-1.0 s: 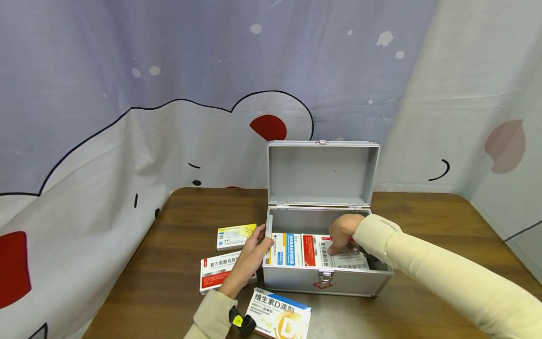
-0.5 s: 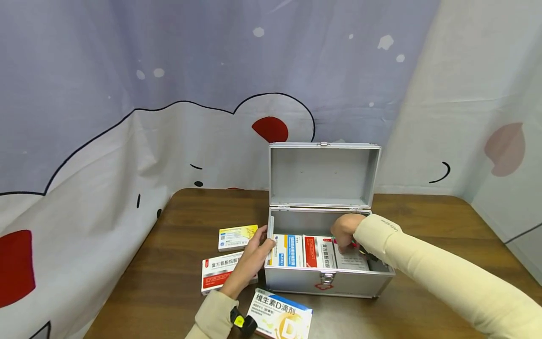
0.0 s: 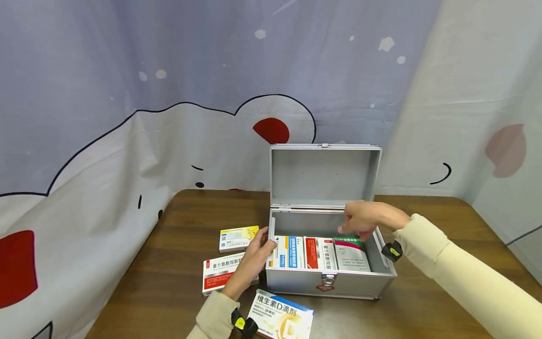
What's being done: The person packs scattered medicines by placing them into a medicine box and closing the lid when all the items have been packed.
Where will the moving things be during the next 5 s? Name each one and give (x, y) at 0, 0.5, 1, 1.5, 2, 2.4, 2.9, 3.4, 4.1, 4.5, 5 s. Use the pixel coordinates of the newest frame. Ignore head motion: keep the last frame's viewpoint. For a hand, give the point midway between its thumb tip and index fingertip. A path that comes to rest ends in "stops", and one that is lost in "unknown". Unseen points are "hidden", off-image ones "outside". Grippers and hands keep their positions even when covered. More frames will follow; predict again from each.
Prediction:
white, blue and yellow vitamin D box: (281, 317) (281, 317) (281, 317) (281, 317) (281, 317) (281, 318) (283, 322) (288, 320) (289, 323) (291, 320) (295, 301)
left hand: (274, 232) (273, 233) (273, 233) (273, 233) (269, 256) (272, 301) (268, 313) (281, 322) (281, 323) (286, 321) (291, 298)
right hand: (345, 230) (365, 217) (364, 215) (368, 218) stops

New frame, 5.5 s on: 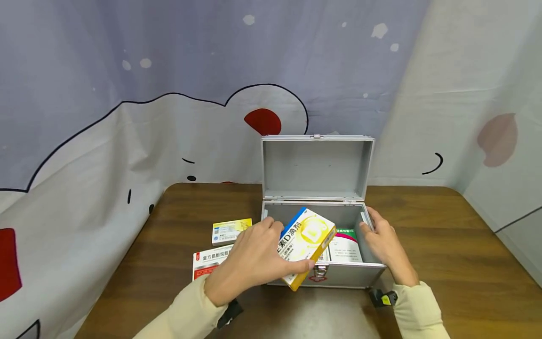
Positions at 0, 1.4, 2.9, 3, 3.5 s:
white, blue and yellow vitamin D box: (301, 245) (319, 229) (346, 245) stops
left hand: (294, 251) (325, 228) (348, 239) (346, 238) (346, 232)

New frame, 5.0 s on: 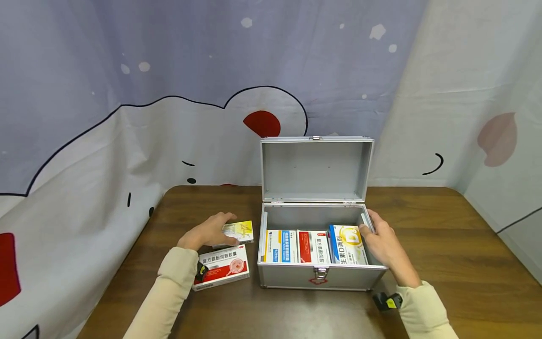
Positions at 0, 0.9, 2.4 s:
small yellow and white medicine box: (234, 234) (235, 234) (284, 224)
left hand: (238, 228) (235, 234) (285, 227)

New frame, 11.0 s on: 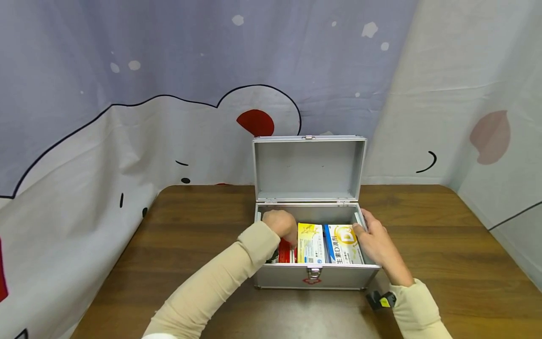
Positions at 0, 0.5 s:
left hand: (289, 242) (290, 221)

